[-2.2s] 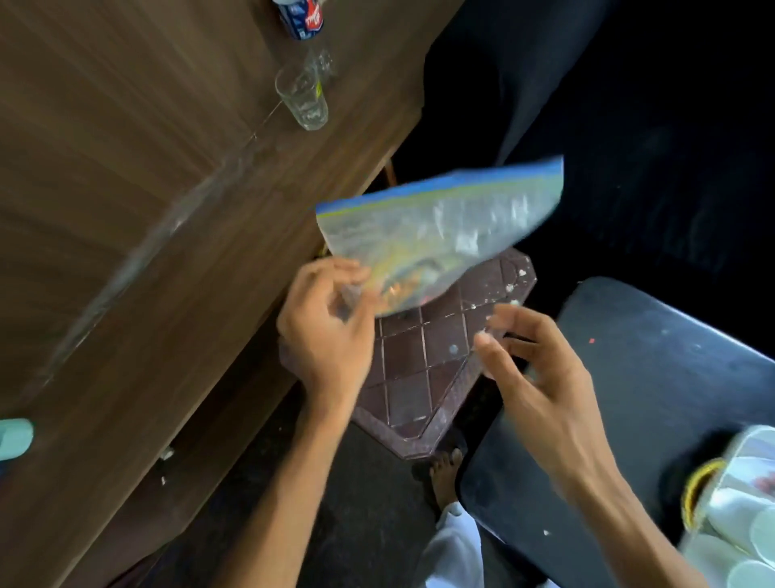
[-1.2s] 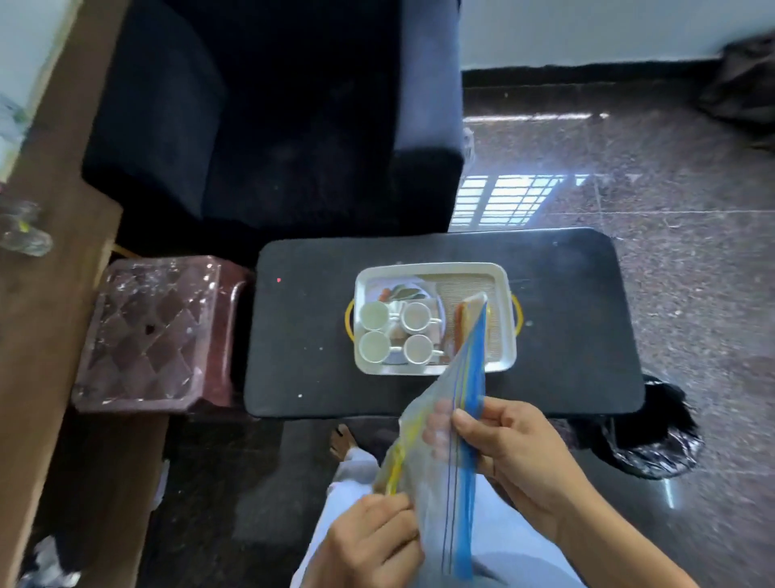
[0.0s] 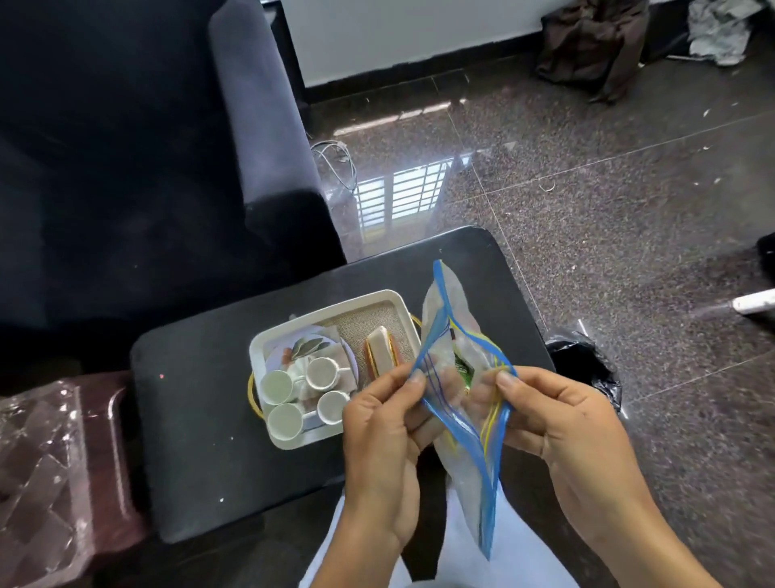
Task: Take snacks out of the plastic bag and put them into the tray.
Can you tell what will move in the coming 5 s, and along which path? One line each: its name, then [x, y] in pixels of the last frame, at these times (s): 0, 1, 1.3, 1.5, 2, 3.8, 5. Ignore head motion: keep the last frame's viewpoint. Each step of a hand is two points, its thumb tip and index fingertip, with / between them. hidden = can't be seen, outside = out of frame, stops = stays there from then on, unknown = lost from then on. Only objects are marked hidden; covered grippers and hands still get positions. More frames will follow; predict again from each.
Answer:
clear zip bag with blue seal: [463, 400] [541, 334] [530, 357] [544, 365] [557, 369] [502, 404] [540, 394]
green snack packet: [461, 370] [545, 337] [532, 356] [512, 359] [509, 361] [471, 321] [486, 323]
yellow Zoff soya chunks packet: hidden [553, 350] [551, 369] [553, 376] hidden [502, 384] [523, 414]
maroon mixture snack packet: hidden [518, 292] [513, 310] [529, 317] [530, 325] hidden hidden
left hand: [422, 380]/[442, 366] [487, 313]/[503, 307] [481, 333]/[495, 322] [493, 346]/[510, 330] [512, 357]/[523, 338] [439, 393]/[464, 385] [471, 367]/[493, 346]
right hand: [501, 381]/[480, 381] [581, 297]/[579, 302] [584, 340]/[567, 328] [543, 376]/[519, 367] [529, 367]/[521, 366] [497, 329]/[485, 316] [513, 395]/[509, 406]

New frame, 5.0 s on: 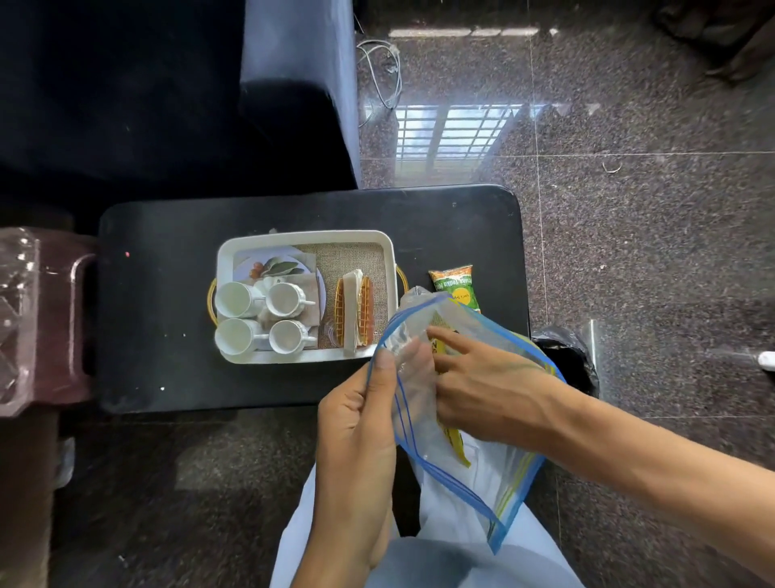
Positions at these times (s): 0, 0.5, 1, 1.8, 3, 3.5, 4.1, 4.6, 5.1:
clear zip bag with blue seal: [460, 412] [424, 394] [442, 418] [420, 399] [475, 463] [414, 428] [432, 491] [405, 456] [382, 431]
yellow Zoff soya chunks packet: [451, 418] [480, 312] [517, 180] [452, 260] stops
maroon mixture snack packet: hidden [432, 352] [447, 366] [422, 355] hidden [417, 383] [437, 434] [467, 288] [438, 320]
left hand: [389, 353]/[430, 336] [378, 349]/[411, 339] [389, 357]/[424, 346] [367, 356]/[404, 347] [411, 388]/[451, 383] [356, 371]/[391, 363] [392, 374]/[419, 379] [373, 402]/[406, 393] [345, 394]/[379, 391]

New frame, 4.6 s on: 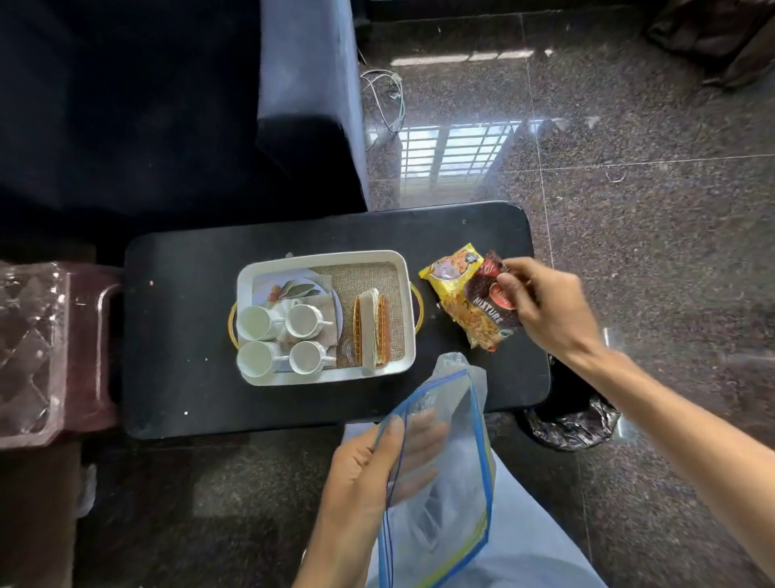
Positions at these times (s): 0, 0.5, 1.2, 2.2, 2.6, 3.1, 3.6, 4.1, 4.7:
clear zip bag with blue seal: [438, 473] [412, 450] [431, 452] [480, 406] [515, 423] [602, 429] [617, 417] [583, 398] [550, 390]
maroon mixture snack packet: [484, 303] [455, 335] [464, 334] stops
left hand: [404, 420]/[434, 410] [375, 413]/[406, 409] [396, 385]/[423, 381] [445, 414]/[458, 399] [529, 441]/[514, 416] [598, 433]/[594, 436] [608, 440]/[602, 408] [585, 423]/[591, 404] [560, 433]/[566, 424]
right hand: [503, 278]/[500, 269] [464, 318]/[463, 312] [489, 358]/[486, 313] [506, 412]/[499, 392] [509, 442]/[504, 437] [633, 439]/[626, 408] [632, 432]/[647, 441] [589, 402]/[599, 391] [558, 401]/[568, 383]

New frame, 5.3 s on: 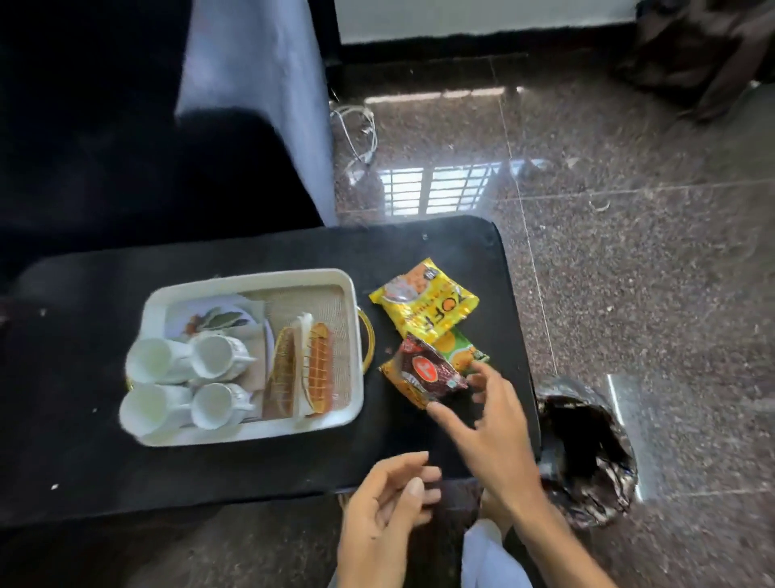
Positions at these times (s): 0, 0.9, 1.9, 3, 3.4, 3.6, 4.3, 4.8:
yellow Zoff soya chunks packet: [424, 299] [424, 299] [424, 299] [434, 303] [420, 294] [395, 272] [263, 253] [252, 281]
maroon mixture snack packet: [421, 371] [332, 332] [192, 302] [173, 298] stops
left hand: [421, 478]/[428, 463] [294, 357]/[280, 293] [154, 292]/[154, 292] [399, 282]/[404, 276] [398, 267]/[404, 248] [381, 263]/[395, 214] [232, 259]/[238, 244] [195, 266]/[194, 258]
right hand: [434, 406]/[467, 364] [305, 311]/[331, 297] [190, 291]/[200, 282] [457, 307]/[495, 310] [434, 279]/[441, 280] [404, 252]/[404, 249] [261, 254]/[281, 237] [252, 275]/[270, 270]

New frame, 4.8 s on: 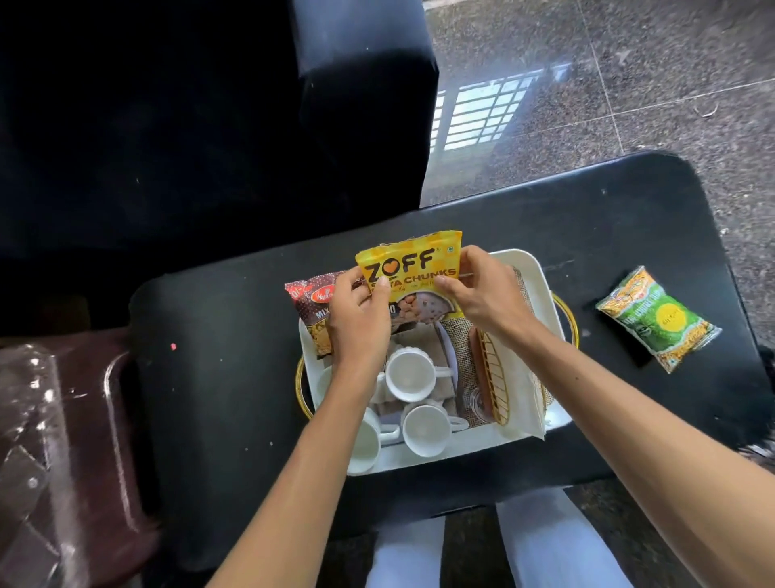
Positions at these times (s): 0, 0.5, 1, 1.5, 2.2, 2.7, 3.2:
green snack packet: [659, 319] [659, 319] [679, 314] [636, 329] [584, 222] [488, 252] [486, 256]
left hand: [382, 277]/[361, 264] [379, 281]/[363, 269] [670, 280]/[679, 257] [668, 290]/[660, 281] [587, 226]/[586, 213] [491, 261]/[480, 261] [489, 259]/[472, 256]
right hand: [435, 274]/[445, 263] [445, 281]/[461, 252] [681, 349]/[677, 340] [660, 347]/[644, 349] [632, 224]/[647, 202] [513, 256]/[523, 238] [509, 254]/[522, 235]

